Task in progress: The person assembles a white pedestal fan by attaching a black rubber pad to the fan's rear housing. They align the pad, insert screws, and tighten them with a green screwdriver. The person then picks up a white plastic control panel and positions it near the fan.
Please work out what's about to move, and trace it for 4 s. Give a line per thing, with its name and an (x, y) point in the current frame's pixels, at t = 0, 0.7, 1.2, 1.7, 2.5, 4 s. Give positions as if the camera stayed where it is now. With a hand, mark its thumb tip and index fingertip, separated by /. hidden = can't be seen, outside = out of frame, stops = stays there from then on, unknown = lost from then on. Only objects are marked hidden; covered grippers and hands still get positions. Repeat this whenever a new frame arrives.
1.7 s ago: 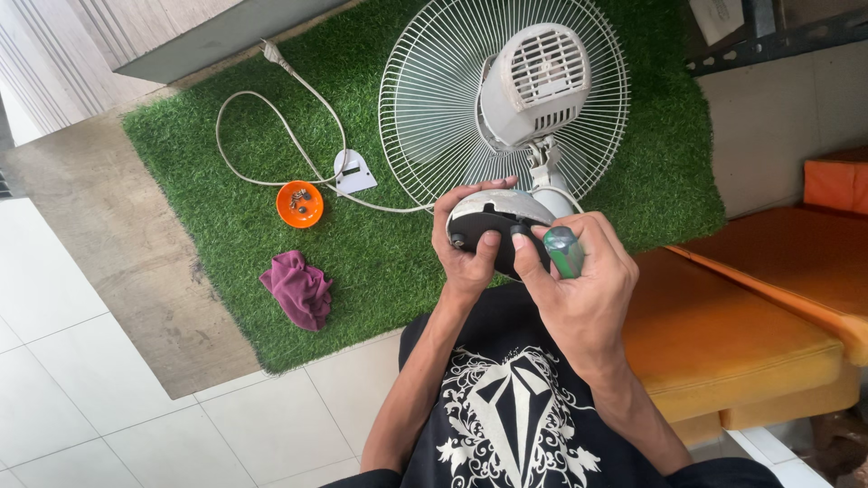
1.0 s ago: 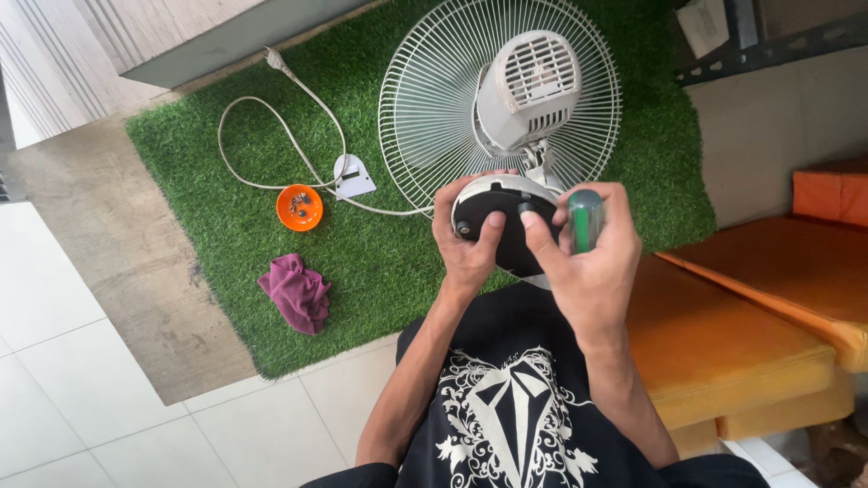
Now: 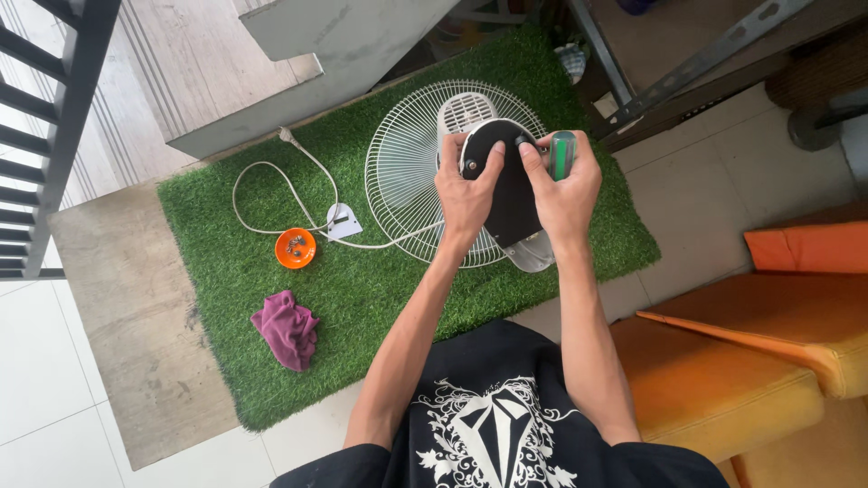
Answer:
green-handled screwdriver: (560, 161) (592, 172) (581, 179) (581, 177) (584, 178) (597, 147)
left hand: (499, 146)/(480, 141) (491, 130)/(474, 128) (488, 129)/(472, 126) (490, 130)/(472, 125) (487, 127)/(469, 124) (513, 135)/(509, 115)
right hand: (524, 145)/(543, 149) (603, 200)/(627, 176) (590, 205)/(620, 182) (584, 185)/(621, 178) (584, 196)/(629, 194) (606, 154)/(668, 134)

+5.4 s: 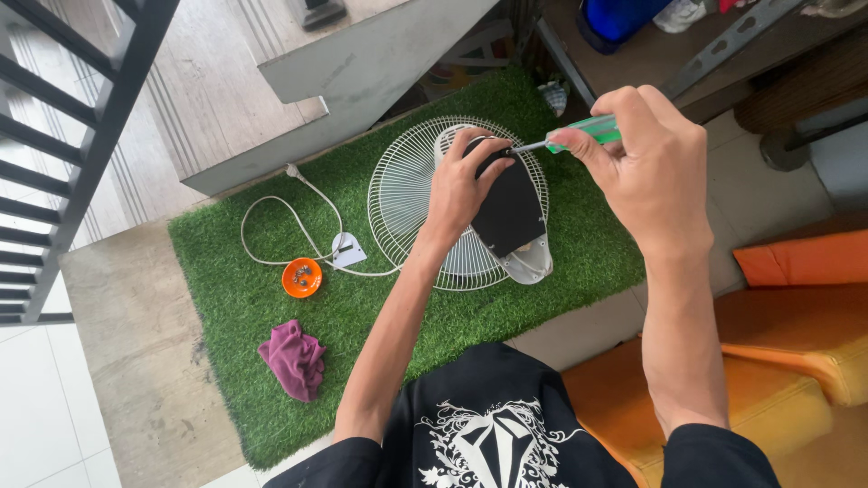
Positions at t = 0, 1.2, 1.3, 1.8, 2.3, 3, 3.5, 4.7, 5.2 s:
green-handled screwdriver: (572, 137) (569, 143) (569, 133) (559, 135) (566, 134) (557, 134) (549, 126) (566, 138) (564, 160)
left hand: (510, 163)/(506, 143) (513, 163)/(510, 142) (512, 161)/(509, 141) (510, 164)/(507, 144) (513, 167)/(511, 146) (509, 164)/(506, 144) (509, 164)/(509, 144) (494, 163)/(498, 148) (492, 157)/(499, 147)
right hand: (552, 138)/(592, 108) (582, 138)/(608, 100) (595, 140)/(598, 97) (586, 137)/(593, 103) (581, 131)/(598, 101) (606, 135)/(582, 98) (574, 126)/(568, 95) (596, 130)/(605, 100) (567, 163)/(592, 145)

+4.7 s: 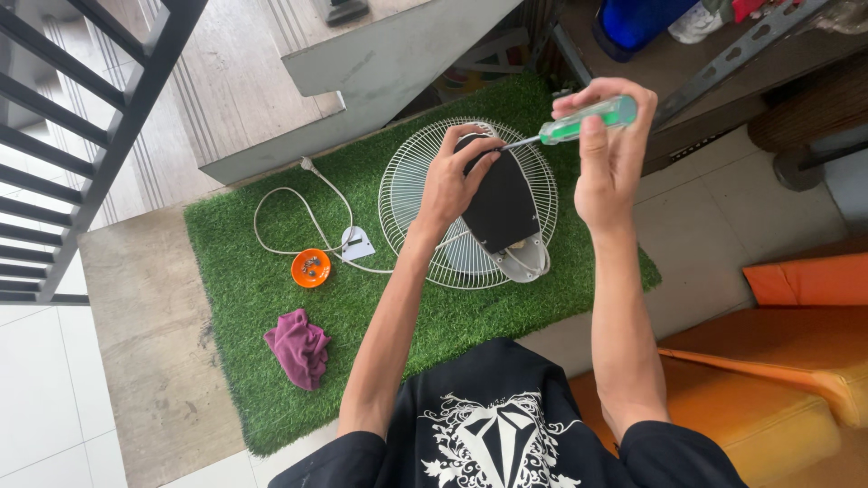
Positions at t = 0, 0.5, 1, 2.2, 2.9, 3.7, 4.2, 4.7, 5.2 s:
green-handled screwdriver: (564, 130) (562, 153) (560, 152) (592, 234) (540, 212) (577, 161) (573, 161) (538, 160) (547, 156)
left hand: (495, 157)/(500, 143) (494, 151)/(501, 141) (500, 158)/(494, 138) (511, 159)/(531, 151) (505, 199)/(493, 152) (503, 180)/(501, 148) (503, 179)/(500, 149) (496, 174)/(486, 151) (501, 177)/(487, 156)
right hand: (594, 122)/(605, 93) (564, 156)/(590, 138) (542, 151)/(587, 136) (614, 185)/(606, 195) (556, 171)/(549, 177) (625, 157)/(612, 140) (617, 157)/(608, 137) (535, 148)/(573, 139) (555, 149)/(569, 125)

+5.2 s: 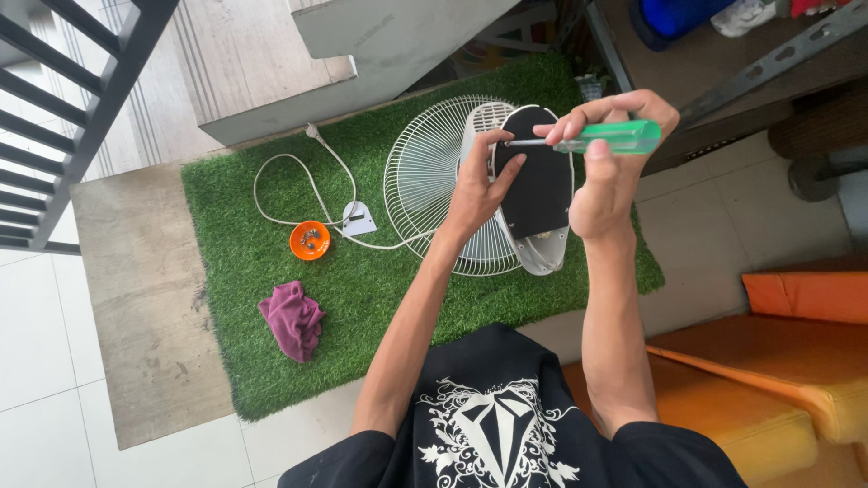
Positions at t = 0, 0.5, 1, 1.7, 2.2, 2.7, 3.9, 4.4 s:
green-handled screwdriver: (583, 140) (563, 114) (554, 107) (532, 107) (530, 108) (556, 118) (531, 134) (538, 123)
left hand: (523, 159)/(511, 135) (509, 145)/(498, 121) (505, 147)/(495, 123) (502, 143)/(490, 124) (510, 159)/(500, 134) (517, 156)/(504, 131) (510, 143)/(513, 129) (509, 137)/(509, 120)
right hand: (593, 133)/(611, 108) (553, 91)/(592, 90) (552, 97)/(572, 84) (528, 121)/(549, 85) (524, 118)/(548, 70) (550, 115)/(587, 103) (528, 148)/(536, 119) (533, 121)/(565, 105)

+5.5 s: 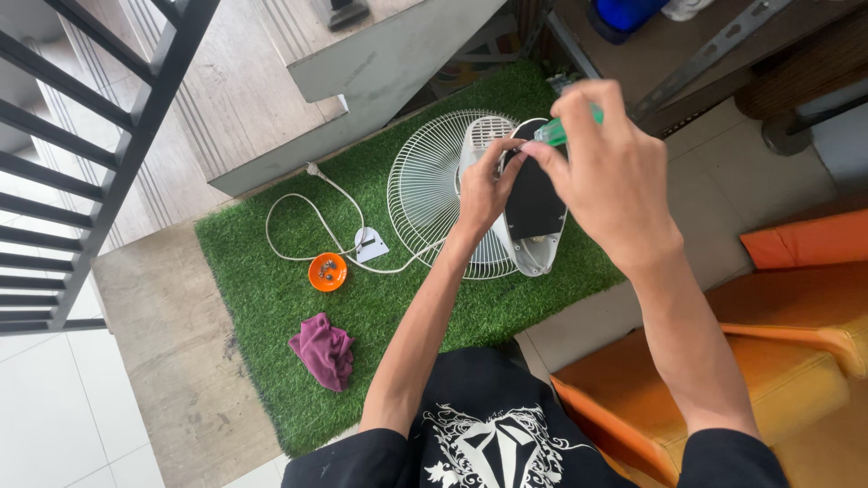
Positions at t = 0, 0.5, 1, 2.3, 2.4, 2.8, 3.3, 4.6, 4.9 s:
white fan with black base plate: (498, 195) (498, 198) (505, 202) (497, 210) (494, 212) (485, 219) stops
green-handled screwdriver: (553, 131) (566, 135) (582, 141) (557, 154) (555, 160) (538, 171) (547, 150) (591, 178) (586, 170)
left hand: (525, 154)/(520, 137) (535, 159)/(536, 140) (526, 155)/(529, 138) (484, 169)/(478, 155) (479, 173)/(468, 160) (488, 176)/(476, 167) (492, 178)/(487, 168) (518, 183)/(508, 165) (524, 184)/(513, 168)
right hand: (532, 143)/(564, 120) (551, 139)/(574, 119) (581, 148)/(601, 112) (566, 161)/(596, 135) (561, 162)/(596, 138) (537, 188)/(544, 156) (540, 156)/(575, 118) (603, 188)/(646, 169) (601, 185)/(636, 129)

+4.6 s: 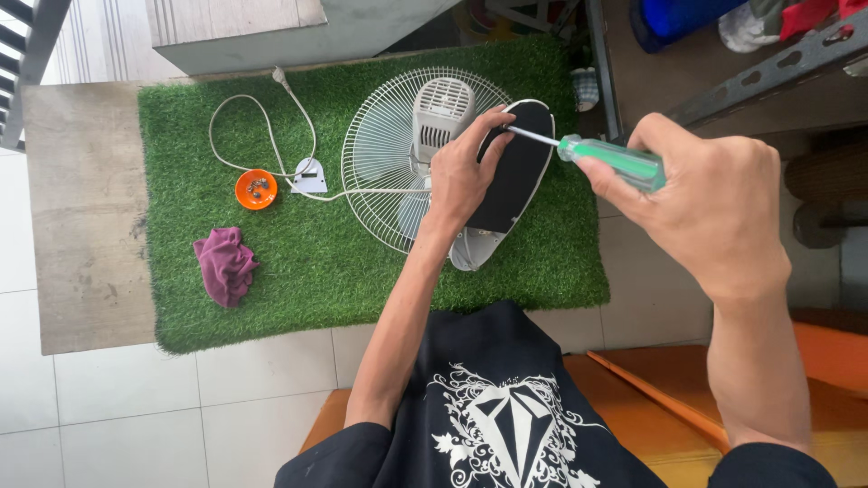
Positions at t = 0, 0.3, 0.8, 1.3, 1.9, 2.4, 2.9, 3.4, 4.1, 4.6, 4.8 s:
white fan with black base plate: (461, 164) (460, 162) (458, 161) (458, 159) (472, 168) (473, 173) (483, 161) (478, 151) (459, 146) (495, 162) (508, 176)
green-handled screwdriver: (586, 153) (585, 140) (581, 141) (577, 141) (594, 144) (561, 163) (536, 140) (554, 149) (537, 158) (574, 161) (600, 168)
small black rubber foot: hidden hidden hidden hidden hidden hidden hidden hidden (316, 207) (377, 229) (456, 232)
left hand: (510, 138)/(506, 114) (515, 141)/(510, 118) (515, 133)/(511, 109) (517, 133)/(514, 111) (498, 130)/(493, 107) (464, 136)/(454, 119) (437, 134)/(439, 122) (348, 201)/(344, 196) (320, 209)/(316, 210) (374, 232)/(374, 229) (446, 237)/(450, 234)
right hand: (594, 168)/(646, 163) (594, 162)/(656, 110) (591, 148)/(637, 143) (589, 163)/(627, 140) (618, 165)/(662, 128) (562, 199)/(557, 193) (497, 174)/(513, 164) (517, 171)/(520, 154) (497, 176)/(512, 153) (535, 177)/(539, 158) (558, 185)/(553, 166)

